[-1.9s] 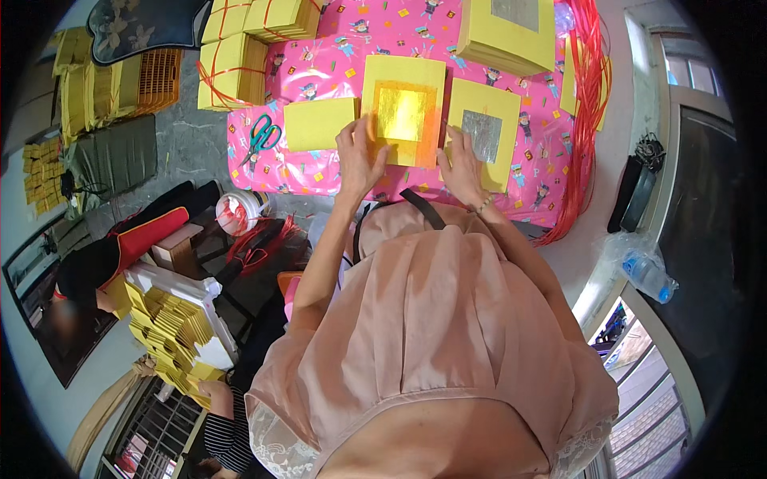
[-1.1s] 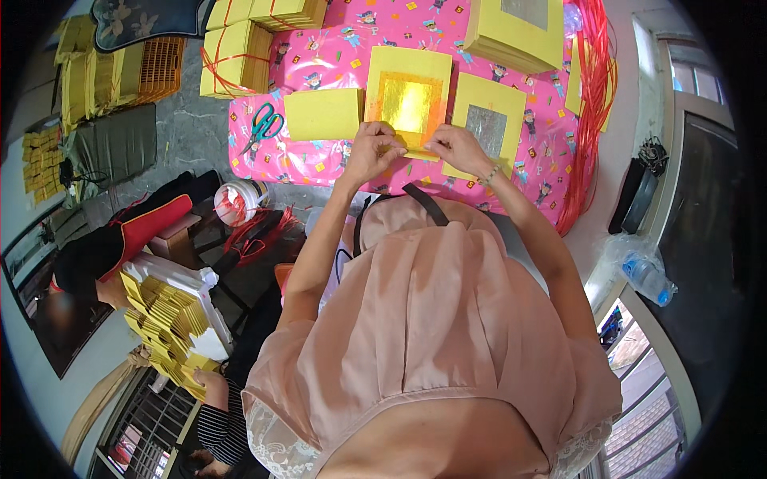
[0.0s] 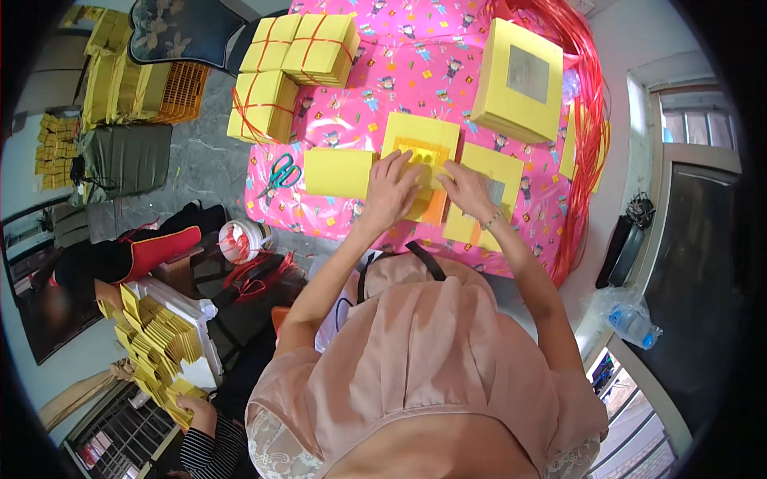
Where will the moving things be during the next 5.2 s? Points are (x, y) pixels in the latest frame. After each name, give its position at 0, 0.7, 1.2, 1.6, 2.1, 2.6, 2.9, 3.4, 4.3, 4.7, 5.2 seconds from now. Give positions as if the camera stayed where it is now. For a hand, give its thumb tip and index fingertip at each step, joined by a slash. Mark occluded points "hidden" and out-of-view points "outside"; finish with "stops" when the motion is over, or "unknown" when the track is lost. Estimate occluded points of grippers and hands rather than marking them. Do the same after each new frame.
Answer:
yellow joss paper with gold foil: (421, 156) (416, 139) (414, 136) (415, 137) (421, 138) (420, 140) (419, 137) (418, 133) (342, 172) stops
left hand: (416, 187)/(419, 171) (433, 185)/(432, 150) (433, 183)/(432, 150) unknown
right hand: (438, 181)/(446, 173) (429, 130)/(434, 116) (425, 133)/(429, 118) (426, 134)/(429, 121) (431, 169)/(434, 166) (430, 172)/(435, 167) (428, 172)/(433, 158) (435, 161)/(437, 152) (434, 201)/(430, 190) (431, 225)/(426, 206) (431, 223)/(433, 214)

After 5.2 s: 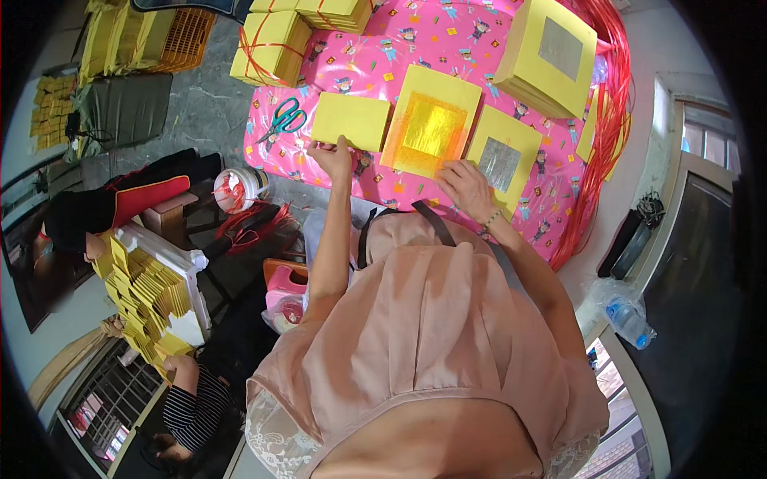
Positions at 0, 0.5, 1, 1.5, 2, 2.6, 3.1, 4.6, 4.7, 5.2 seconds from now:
yellow joss paper with gold foil: (431, 125) (432, 122) (433, 120) (431, 121) (436, 100) (432, 97) (433, 96) (439, 94) (435, 91) (353, 111)
left hand: (343, 136)/(318, 137) (394, 154)/(387, 134) (410, 170)/(413, 154) (416, 168)/(414, 152) (429, 141)/(427, 110) (449, 144)/(446, 106) (449, 146)/(448, 108) (434, 128)/(423, 112) (431, 117)/(412, 113) (347, 125)/(331, 120)
right hand: (440, 183)/(443, 174) (440, 168)/(446, 169) (440, 166)/(447, 168) (440, 169)/(446, 165) (460, 107)/(461, 105) (445, 85)/(447, 78) (447, 87)/(450, 78) (448, 130)/(452, 114) (448, 124)/(451, 114) (439, 153)/(439, 137)

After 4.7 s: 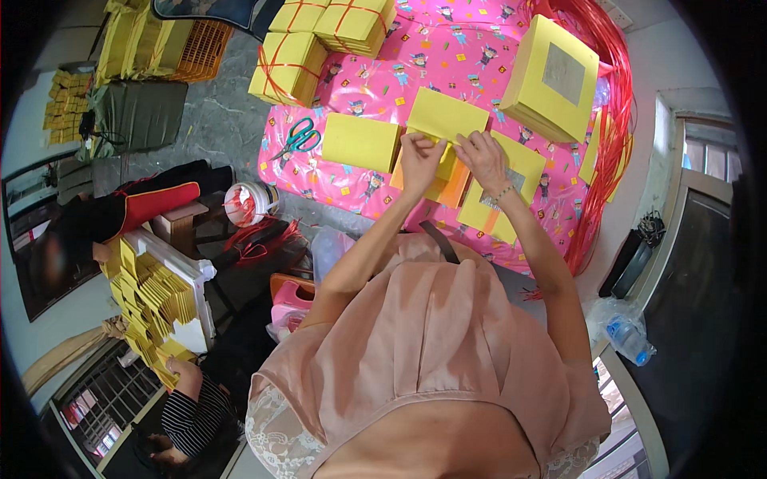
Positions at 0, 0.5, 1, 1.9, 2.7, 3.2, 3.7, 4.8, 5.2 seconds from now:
yellow joss paper with gold foil: (447, 117) (368, 133) (363, 142) stops
yellow joss paper with gold foil: (447, 180) (447, 180) (447, 180) (447, 180) (446, 146) (448, 125) stops
left hand: (442, 142)/(424, 138) (362, 146)/(346, 140) (355, 153)/(336, 146) (360, 152)/(325, 143) (387, 155)/(367, 129) (447, 182)/(452, 153) (458, 167)/(460, 134) (459, 171)/(457, 137) (457, 174)/(457, 137)
right hand: (458, 149)/(461, 139) (448, 177)/(449, 161) (444, 194)/(445, 179) (445, 202)/(447, 196) (450, 188)/(453, 188) (471, 129)/(472, 131) (459, 106)/(462, 100) (461, 126)/(463, 112) (457, 158)/(461, 155)

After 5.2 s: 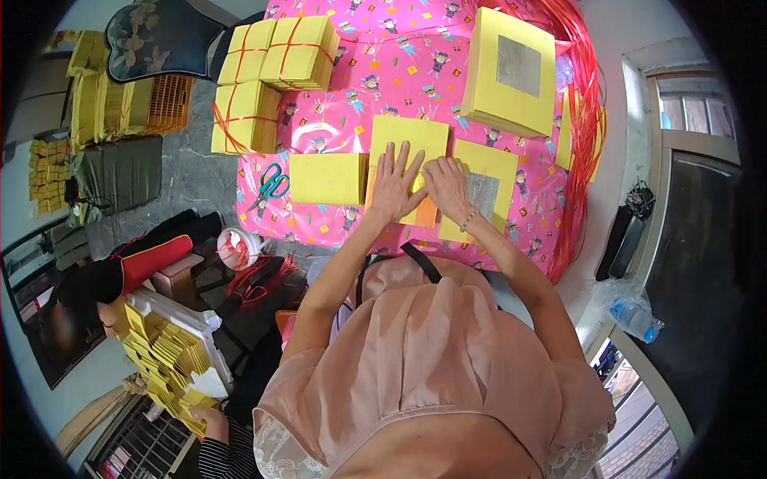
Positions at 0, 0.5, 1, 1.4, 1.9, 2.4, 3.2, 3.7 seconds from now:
yellow joss paper with gold foil: (410, 140) (410, 141) (410, 139) (411, 133) (360, 152) (326, 178) stops
left hand: (429, 190)/(421, 152) (424, 190)/(409, 149) (416, 175)/(404, 144) (413, 147)/(391, 149) (355, 174)/(338, 173) (325, 193)/(311, 194) (325, 196)/(286, 200) (359, 191)/(325, 170)
right hand: (426, 174)/(429, 170) (425, 174)/(431, 172) (425, 172)/(427, 156) (428, 165)/(428, 155) (434, 181)/(433, 167) (431, 203)/(424, 192) (424, 220)/(421, 199) (428, 226)/(425, 207)

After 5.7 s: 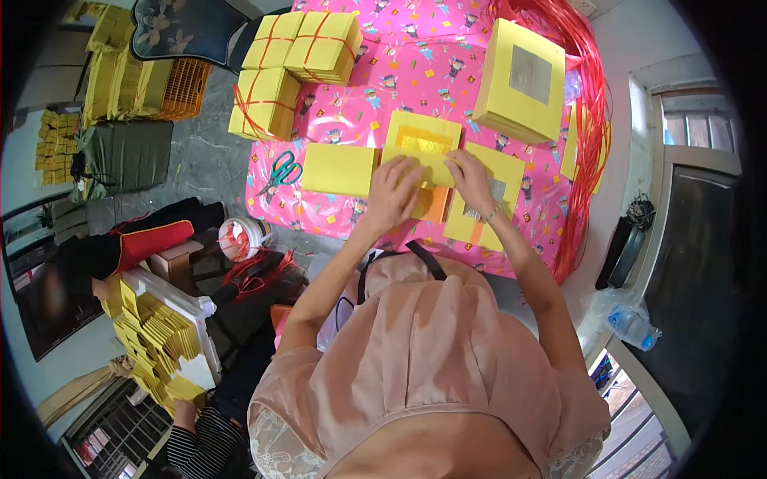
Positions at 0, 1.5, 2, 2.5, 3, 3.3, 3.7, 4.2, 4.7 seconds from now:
yellow joss paper with gold foil: (423, 156) (420, 134) (424, 135) (423, 138) (422, 135) (412, 140) (338, 160) (336, 170) (337, 171)
left hand: (416, 188)/(420, 165) (439, 191)/(433, 154) (437, 194)/(433, 154) (431, 190)/(417, 149) (427, 168)/(407, 154) (412, 149)/(391, 148) (335, 176)/(311, 172) (334, 185)/(308, 181) (332, 187)/(297, 182)
right hand: (446, 165)/(448, 160) (425, 129)/(428, 117) (432, 169)/(438, 165) (433, 169)/(439, 164) (440, 164)/(440, 154) (431, 170)/(430, 159) (433, 194)/(430, 182) (436, 203)/(432, 194) (435, 208)/(432, 196)

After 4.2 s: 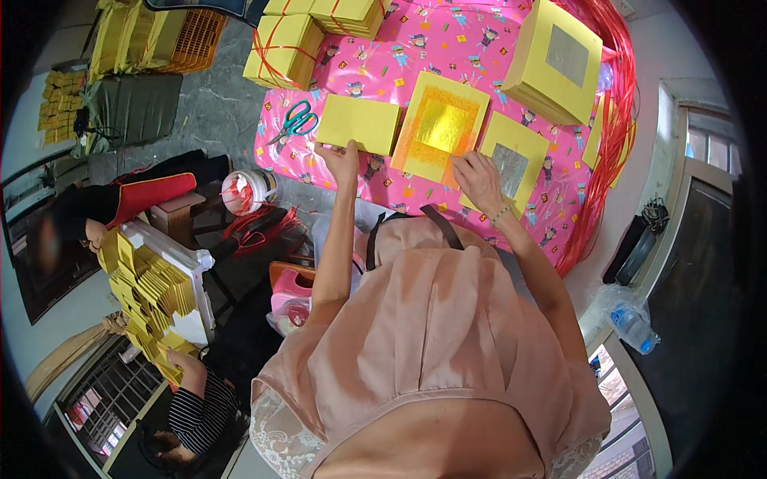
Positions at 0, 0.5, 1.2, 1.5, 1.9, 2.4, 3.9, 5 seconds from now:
yellow joss paper with gold foil: (441, 128) (441, 128) (441, 128) (442, 127) (442, 127) (443, 125) (444, 103) (449, 103)
right hand: (457, 170)/(454, 160) (454, 175)/(453, 162) (451, 188)/(454, 177) (453, 179)/(456, 176) (453, 174)/(456, 174) (454, 173)/(458, 176) (453, 94)/(457, 84) (458, 133)/(463, 131)

